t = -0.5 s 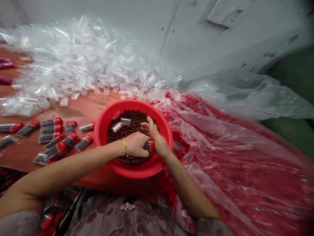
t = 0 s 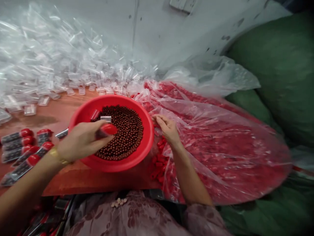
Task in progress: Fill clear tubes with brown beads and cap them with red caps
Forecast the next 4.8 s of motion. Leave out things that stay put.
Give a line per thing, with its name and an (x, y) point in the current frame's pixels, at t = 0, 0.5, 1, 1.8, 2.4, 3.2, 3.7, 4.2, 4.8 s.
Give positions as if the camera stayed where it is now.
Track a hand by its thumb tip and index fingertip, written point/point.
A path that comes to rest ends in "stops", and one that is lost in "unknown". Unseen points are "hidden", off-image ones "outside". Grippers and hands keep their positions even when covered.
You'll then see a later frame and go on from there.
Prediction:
clear plastic tube: (97, 127) (97, 127) (102, 129) (108, 133) (114, 137) (111, 141) (112, 141) (133, 124) (125, 124)
red cap: hidden hidden (139, 130) (143, 127) (144, 127) (144, 126) (145, 126) (149, 124) (145, 123)
left hand: (110, 137)/(106, 135) (37, 154)/(43, 142) (100, 125)/(98, 127) (108, 127)/(101, 129) (114, 139)/(112, 140) (112, 136)/(117, 139) (113, 142)/(107, 144) (137, 127)/(133, 125) (131, 132)/(128, 125)
right hand: (156, 118)/(149, 117) (165, 135)/(163, 134) (137, 132)/(138, 131) (140, 130)/(139, 129) (141, 129)/(141, 129) (142, 129)/(142, 128) (143, 129)/(143, 128) (147, 126)/(145, 125) (143, 127)/(141, 122)

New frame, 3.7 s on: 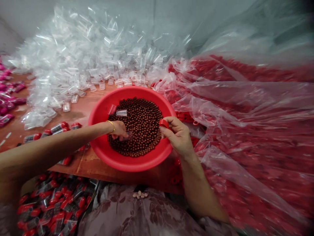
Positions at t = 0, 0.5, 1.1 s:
clear plastic tube: (128, 136) (151, 118) (137, 121)
left hand: (129, 137)/(123, 139) (155, 122)/(151, 120) (142, 131)/(142, 122)
right hand: (159, 127)/(160, 125) (165, 123)/(164, 122) (160, 124)/(158, 118)

